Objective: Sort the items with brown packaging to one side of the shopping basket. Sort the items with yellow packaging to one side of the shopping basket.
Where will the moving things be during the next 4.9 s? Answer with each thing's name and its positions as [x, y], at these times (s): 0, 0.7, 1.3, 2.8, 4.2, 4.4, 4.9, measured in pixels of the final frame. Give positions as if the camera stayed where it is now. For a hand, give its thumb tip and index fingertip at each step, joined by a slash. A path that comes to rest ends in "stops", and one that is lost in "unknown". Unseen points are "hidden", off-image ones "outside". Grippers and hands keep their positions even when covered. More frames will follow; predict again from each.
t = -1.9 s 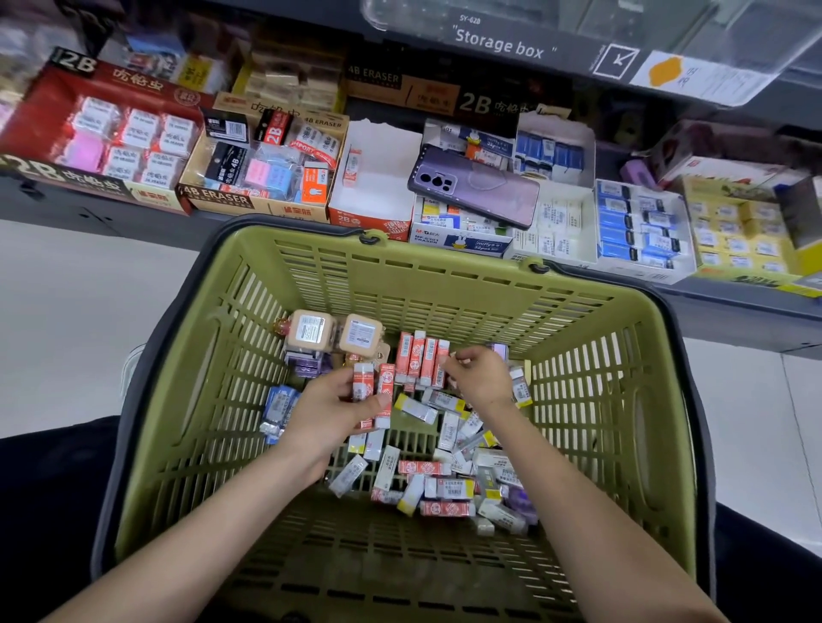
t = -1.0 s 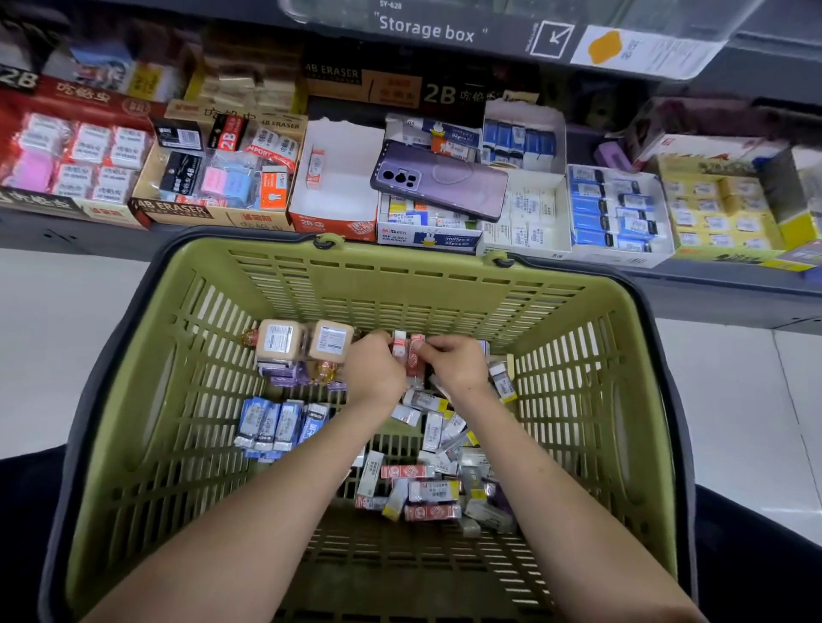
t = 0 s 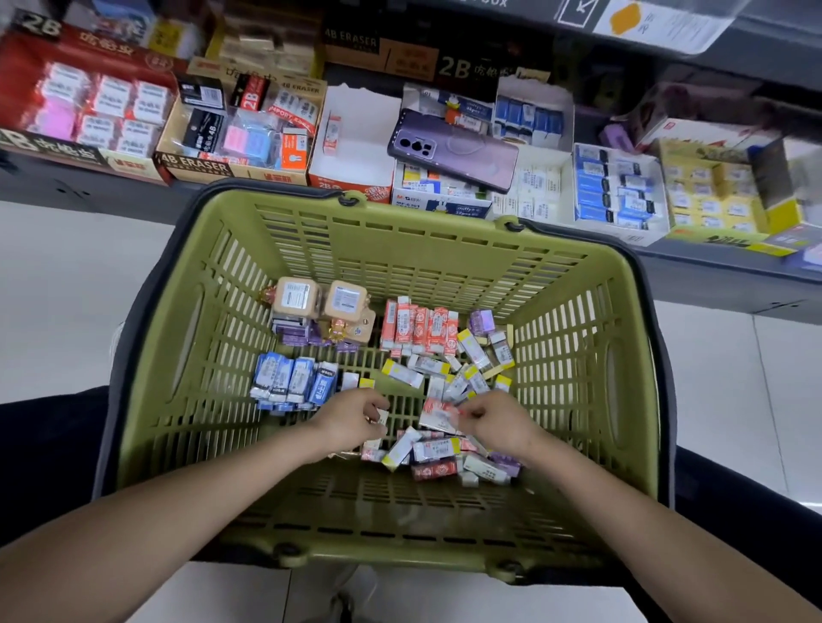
small translucent purple bottle: [482, 321] [481, 322] [342, 285] [323, 278] stops
clear brown box with yellow lid: hidden hidden hidden [472, 350] [354, 300] [349, 294] [425, 319]
left hand: [386, 426]/[388, 403] [397, 335]/[410, 308] [279, 344]/[286, 302] [391, 400]/[411, 352] [282, 325]/[294, 290] [293, 315]/[304, 271] [367, 363]/[384, 340]
right hand: [448, 411]/[464, 435] [469, 325]/[489, 327] [338, 296]/[349, 266] [465, 354]/[479, 327] [336, 305]/[361, 269] [337, 306]/[354, 266] [479, 365]/[488, 343]

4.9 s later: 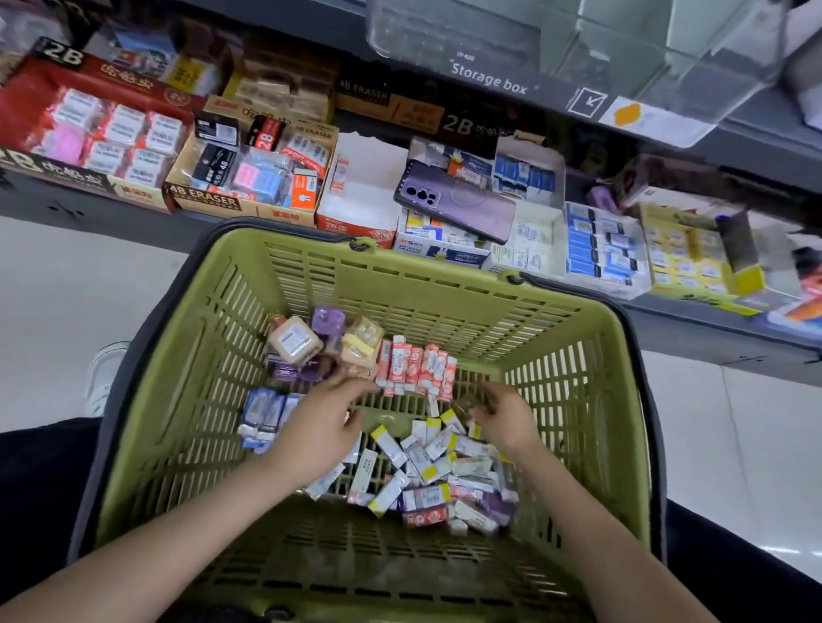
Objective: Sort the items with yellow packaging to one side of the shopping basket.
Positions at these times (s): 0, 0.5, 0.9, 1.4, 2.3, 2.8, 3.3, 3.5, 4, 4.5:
beige square bottle with barcode label: [294, 340] [294, 340] [294, 340] [295, 346] [298, 357] [306, 332] [302, 328] [303, 328] [301, 337] hidden
beige square bottle with barcode label: [357, 355] [383, 359] [372, 347] [359, 333] [375, 344] stops
clear brown box with yellow lid: [362, 338] [362, 338] [362, 338] [426, 356] [421, 364] [349, 329] [345, 329] [348, 327] [327, 320] [340, 321]
left hand: [364, 404]/[381, 381] [365, 411]/[384, 385] [362, 398]/[383, 362] [342, 386]/[353, 341] [287, 383]/[297, 347] [300, 356]/[301, 315] [296, 355]/[299, 319] [291, 357]/[293, 322] [291, 355]/[294, 319] [325, 381]/[330, 345]
right hand: [471, 408]/[480, 386] [464, 401]/[470, 409] [471, 373]/[480, 374] [408, 360]/[429, 344] [404, 372]/[424, 348] [329, 340]/[352, 308] [347, 347]/[366, 308] [352, 345]/[369, 316] [348, 344]/[356, 316] [379, 382]/[400, 335]

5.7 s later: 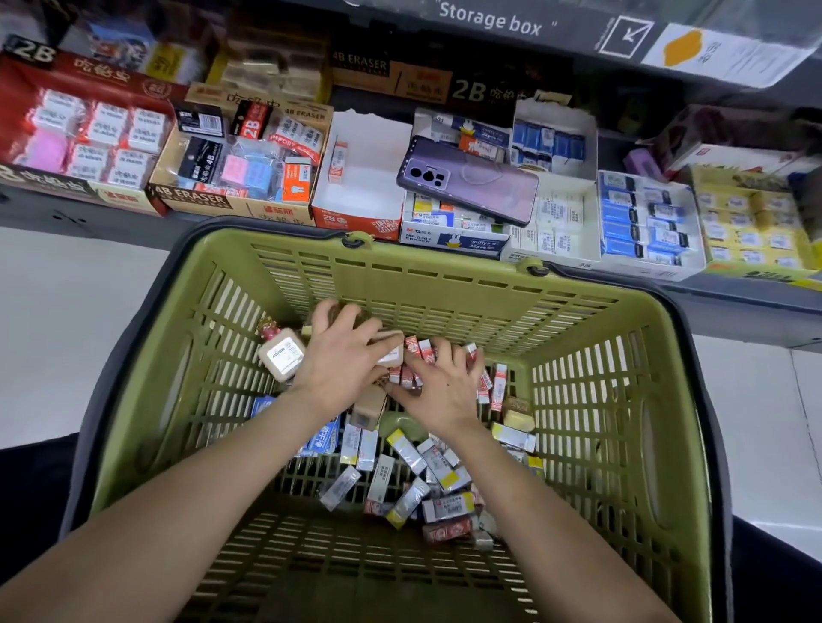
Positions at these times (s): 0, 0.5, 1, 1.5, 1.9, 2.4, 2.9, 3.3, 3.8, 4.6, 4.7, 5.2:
beige square bottle with barcode label: [283, 353] [283, 353] [283, 353] [283, 353] [288, 355] [310, 330] stops
beige square bottle with barcode label: [388, 348] [381, 341] [391, 346] [406, 352] stops
clear brown box with yellow lid: hidden hidden hidden [366, 347] [348, 340] stops
white eraser with yellow end: hidden hidden hidden hidden hidden hidden hidden hidden hidden [402, 476] [374, 478] [322, 485]
left hand: [378, 373]/[390, 338] [366, 357]/[378, 331] [373, 371]/[381, 341] [350, 370]/[365, 342] [261, 406]/[270, 367] [280, 364]/[305, 322] [387, 430]/[397, 402] [438, 420]/[457, 397] [442, 460]/[452, 424] [384, 481]/[392, 470] [353, 485]/[362, 478] [298, 490]/[309, 479]
right hand: [386, 377]/[400, 348] [383, 381]/[412, 357] [408, 374]/[434, 352] [373, 403]/[391, 393] [356, 396]/[380, 388] [388, 426]/[385, 403] [522, 414]/[518, 399] [499, 408]/[498, 384] [502, 476]/[488, 431] [481, 454]/[480, 449] [483, 486]/[478, 475] [388, 426]/[398, 394]

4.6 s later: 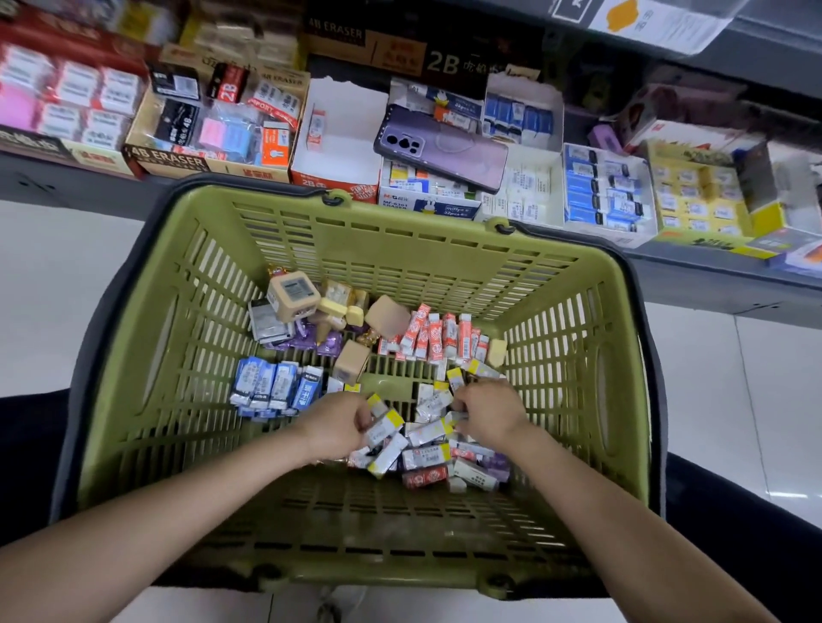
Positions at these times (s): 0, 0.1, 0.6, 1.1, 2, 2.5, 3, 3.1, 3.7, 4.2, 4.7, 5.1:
beige square bottle with barcode label: [293, 294] [293, 294] [293, 294] [293, 294] [261, 296] [308, 325] [294, 313] [290, 311] [285, 306] stops
beige square bottle with gold cap: [351, 360] [351, 360] [351, 360] [360, 360] [283, 294] [263, 358] [263, 358] [263, 358] [263, 358] [263, 358] [353, 356] [354, 353]
white eraser with yellow end: [383, 428] [356, 429] [307, 436] [307, 413] [286, 379] [285, 410] [288, 390] [282, 392] [275, 391] [292, 437] stops
left hand: [365, 433]/[373, 423] [336, 436]/[344, 429] [284, 441]/[295, 430] [282, 420]/[296, 411] [265, 388]/[276, 375] [258, 412]/[275, 406] [263, 391]/[276, 383] [257, 395]/[270, 385] [254, 393]/[262, 382] [266, 438]/[284, 427] [275, 440]/[280, 428] [255, 443]/[280, 422]
right hand: [456, 409]/[455, 405] [457, 437]/[454, 428] [369, 383]/[378, 355] [351, 370]/[368, 335] [262, 315]/[275, 267] [338, 396]/[341, 361] [312, 331]/[308, 330] [311, 320]/[310, 316] [327, 324]/[317, 314] [362, 384]/[357, 381] [361, 371]/[364, 331] [363, 366]/[349, 332]

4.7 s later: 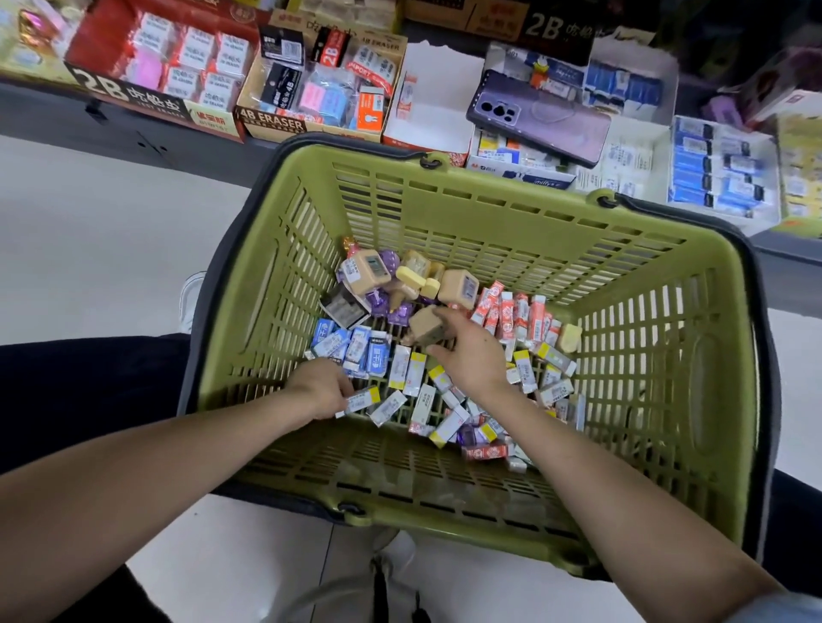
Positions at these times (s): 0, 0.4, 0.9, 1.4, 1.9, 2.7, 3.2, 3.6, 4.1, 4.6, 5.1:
white eraser with yellow end: [360, 401] [360, 397] [396, 410] [403, 406] [401, 407] [401, 408] [402, 409] [406, 411] hidden hidden hidden
left hand: [344, 398]/[348, 388] [326, 399]/[347, 383] [383, 425]/[395, 391] [389, 412]/[401, 364] [391, 406]/[395, 351] [411, 406]/[408, 366] [410, 417]/[403, 383] [411, 419]/[402, 402] [417, 370]/[415, 353] [397, 391]/[398, 386] [420, 421]/[410, 407]
right hand: [429, 342]/[435, 303] [431, 337]/[420, 303] [428, 372]/[423, 340] [433, 385]/[432, 351] [447, 373]/[429, 350] [427, 408]/[427, 375] [430, 423]/[435, 398] [460, 372]/[456, 366] [439, 359]/[443, 351] [469, 377]/[464, 363] [455, 382]/[451, 359]

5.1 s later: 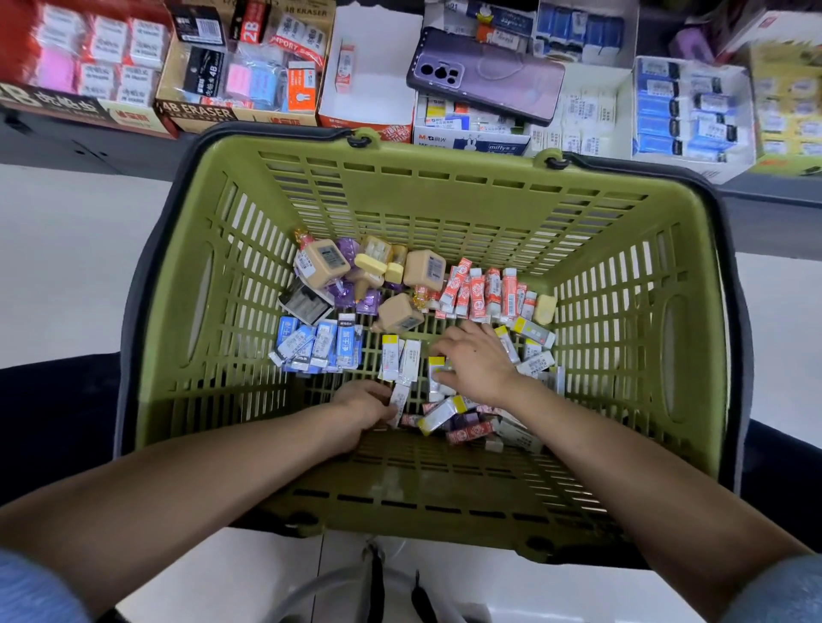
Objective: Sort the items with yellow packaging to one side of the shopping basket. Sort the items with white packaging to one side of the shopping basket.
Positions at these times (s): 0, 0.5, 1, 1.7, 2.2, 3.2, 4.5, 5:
white eraser with yellow end: [437, 378] [437, 366] [409, 359] [409, 359] [401, 364] [403, 353] stops
left hand: [398, 409]/[388, 396] [386, 389]/[374, 383] [375, 344]/[385, 325] [390, 358]/[383, 330] [384, 339]/[398, 313] [370, 350]/[389, 316] [436, 336]/[448, 324] [434, 348]/[450, 338]
right hand: [430, 366]/[426, 343] [443, 351]/[441, 341] [431, 339]/[429, 324] [449, 362]/[444, 349] [407, 357]/[410, 348] [470, 343]/[474, 336] [473, 378]/[468, 335] [475, 384]/[474, 357]

